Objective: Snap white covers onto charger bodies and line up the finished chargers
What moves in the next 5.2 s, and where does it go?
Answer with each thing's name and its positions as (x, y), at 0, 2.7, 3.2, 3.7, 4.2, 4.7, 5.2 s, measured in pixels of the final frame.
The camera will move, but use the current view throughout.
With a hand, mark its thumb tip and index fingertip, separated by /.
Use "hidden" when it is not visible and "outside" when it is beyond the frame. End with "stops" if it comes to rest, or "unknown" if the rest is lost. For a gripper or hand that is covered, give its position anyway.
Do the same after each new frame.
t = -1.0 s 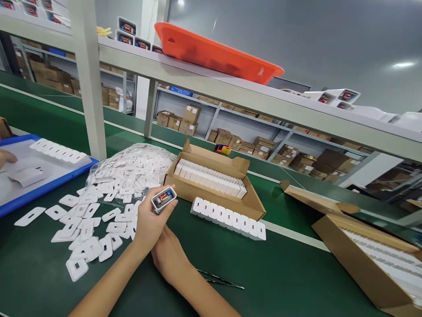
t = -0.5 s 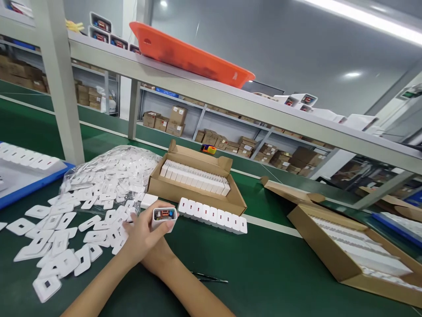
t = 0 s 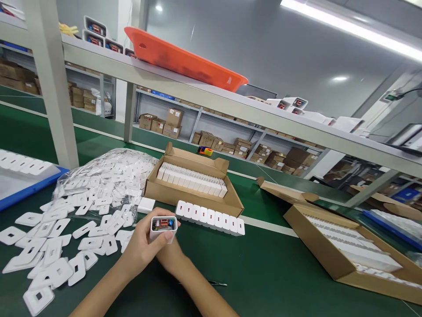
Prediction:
white charger body: (163, 226) hidden (199, 284) (213, 283) (204, 275) (189, 269) (174, 264)

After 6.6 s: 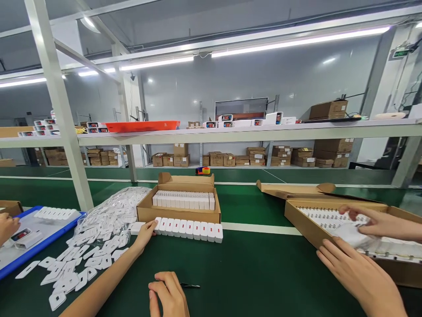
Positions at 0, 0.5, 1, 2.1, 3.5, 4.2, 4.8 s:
white charger body: (136, 228) (144, 223) (137, 215) (160, 243) (162, 250) (157, 254) (157, 252)
white slotted charger cover: hidden hidden hidden (167, 231) (167, 227) (158, 232) (153, 232)
left hand: (160, 220)/(160, 220) (147, 223)/(148, 217) (138, 217)/(138, 209) (155, 245)/(155, 228) (162, 251)/(161, 237) (157, 241)/(165, 248) (159, 240)/(162, 240)

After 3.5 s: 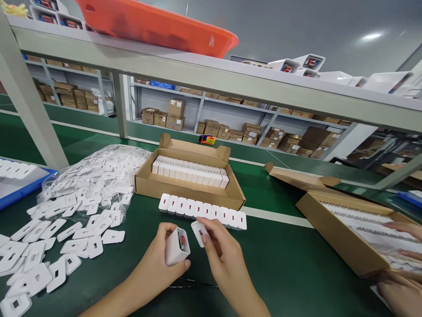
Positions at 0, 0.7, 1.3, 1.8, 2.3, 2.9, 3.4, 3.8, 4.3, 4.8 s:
white charger body: (177, 247) (179, 264) (175, 256) (174, 256) (183, 246) (183, 242) (187, 243) (193, 232) (160, 213) (153, 204)
white slotted charger cover: (199, 233) (187, 244) (180, 244) (179, 245) (184, 248) (184, 243) (187, 256) (187, 240) (150, 216) (152, 200)
left hand: (184, 258)/(178, 234) (191, 267)/(192, 259) (188, 254)/(184, 243) (181, 253)/(178, 245) (181, 237)/(188, 234) (184, 234)/(189, 233) (183, 253)/(182, 239) (184, 235)/(180, 227) (170, 211)/(162, 215) (160, 203)/(153, 208)
right hand: (206, 234)/(194, 223) (196, 244)/(185, 241) (189, 252)/(178, 252) (189, 236)/(184, 237) (188, 236)/(182, 237) (189, 237)/(182, 235) (190, 252)/(186, 240) (193, 239)/(193, 235) (184, 247)/(182, 230) (210, 239)/(199, 235)

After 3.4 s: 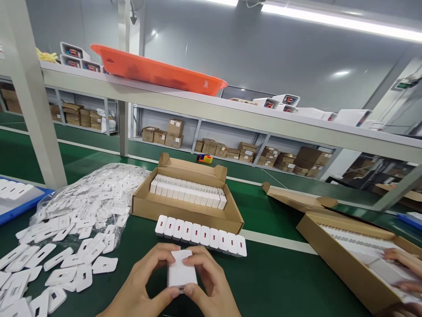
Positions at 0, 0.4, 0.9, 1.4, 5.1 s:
white charger body: (182, 270) (189, 259) (155, 237) (149, 227) (154, 217)
white slotted charger cover: (182, 287) (183, 269) (145, 242) (150, 224) (154, 215)
left hand: (178, 283)/(176, 266) (178, 261)/(175, 252) (165, 234)/(156, 239) (155, 225)/(148, 230) unknown
right hand: (185, 280)/(181, 267) (188, 266)/(188, 261) (179, 276)/(177, 256) (206, 266)/(194, 261) (154, 182)/(158, 178)

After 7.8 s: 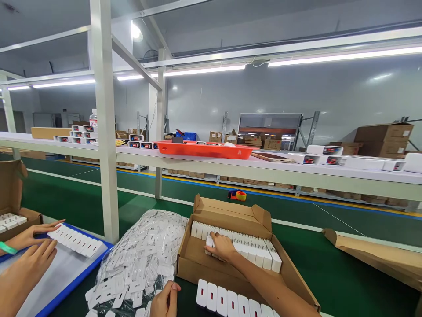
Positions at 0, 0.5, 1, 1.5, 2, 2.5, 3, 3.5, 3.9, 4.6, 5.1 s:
bunch of white charger bodies: (212, 244) (212, 242) (216, 316) outside outside stops
bunch of white charger bodies: (242, 251) (242, 251) (242, 251) (242, 251) (242, 251) (239, 250) (238, 255) (238, 255) (236, 232) outside outside
left hand: (174, 281)/(180, 293) (172, 285)/(177, 295) (174, 291)/(180, 301) (180, 298)/(185, 311) (176, 294)/(181, 306) (178, 294)/(181, 305) (177, 294)/(182, 304) (176, 292)/(182, 299) (175, 294)/(180, 303) (176, 299)/(180, 309) (179, 300)/(182, 311)

